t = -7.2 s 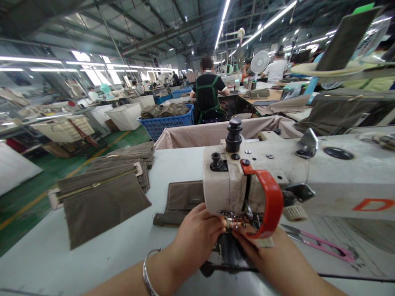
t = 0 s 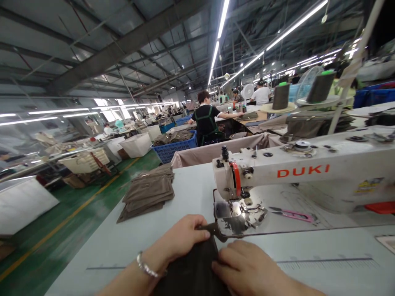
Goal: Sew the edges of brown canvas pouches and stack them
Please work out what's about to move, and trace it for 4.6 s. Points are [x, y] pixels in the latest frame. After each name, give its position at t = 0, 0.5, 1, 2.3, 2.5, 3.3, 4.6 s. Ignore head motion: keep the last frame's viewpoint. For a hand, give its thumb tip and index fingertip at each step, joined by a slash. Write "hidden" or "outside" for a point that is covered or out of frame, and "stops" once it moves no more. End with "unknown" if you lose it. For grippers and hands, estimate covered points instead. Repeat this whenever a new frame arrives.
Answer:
brown canvas zipper pouch: [193, 267] [216, 226] [209, 219] [209, 220] [209, 222] [209, 221] [210, 211]
left hand: [208, 234]/[207, 235] [227, 206]/[228, 199] [225, 214]/[233, 209] [241, 247]/[240, 228] [230, 240]/[241, 233] [238, 242]/[245, 232] [237, 235]/[242, 233]
right hand: [220, 270]/[214, 269] [240, 235]/[236, 236] [241, 229]/[231, 229] [265, 225]/[249, 222] [253, 215]/[251, 215] unknown

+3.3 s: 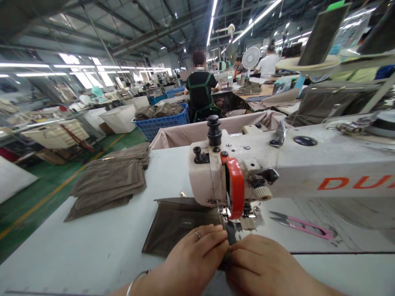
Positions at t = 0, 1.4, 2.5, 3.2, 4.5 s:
brown canvas zipper pouch: [185, 228] [187, 217] [185, 194] [197, 242] [194, 274]
left hand: [221, 259]/[233, 246] [222, 254]/[229, 249] [218, 220]/[220, 222] [223, 248]/[230, 234] outside

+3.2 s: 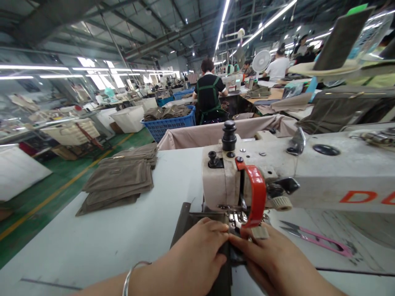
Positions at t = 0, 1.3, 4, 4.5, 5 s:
brown canvas zipper pouch: [204, 247] [201, 280] [204, 232] [203, 210] [199, 192]
left hand: [230, 255]/[238, 241] outside [227, 293]/[237, 284] [227, 258]/[236, 261] [223, 228]/[226, 229]
right hand: [252, 254]/[228, 237] outside unknown

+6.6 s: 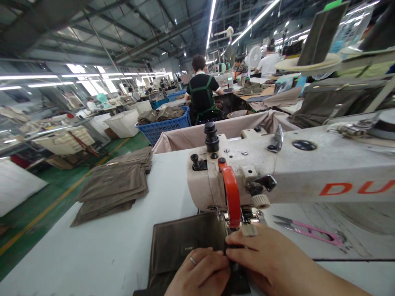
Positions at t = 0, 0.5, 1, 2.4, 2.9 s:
brown canvas zipper pouch: [188, 253] [185, 229] [180, 202] [183, 207] [183, 206]
left hand: [225, 277]/[232, 270] [224, 251]/[231, 240] [211, 233]/[219, 230] [219, 221]/[223, 228] [217, 219]/[224, 225]
right hand: [247, 260]/[226, 259] [249, 246]/[227, 239] [248, 221]/[249, 229] [237, 224]/[229, 228] [237, 223]/[229, 226]

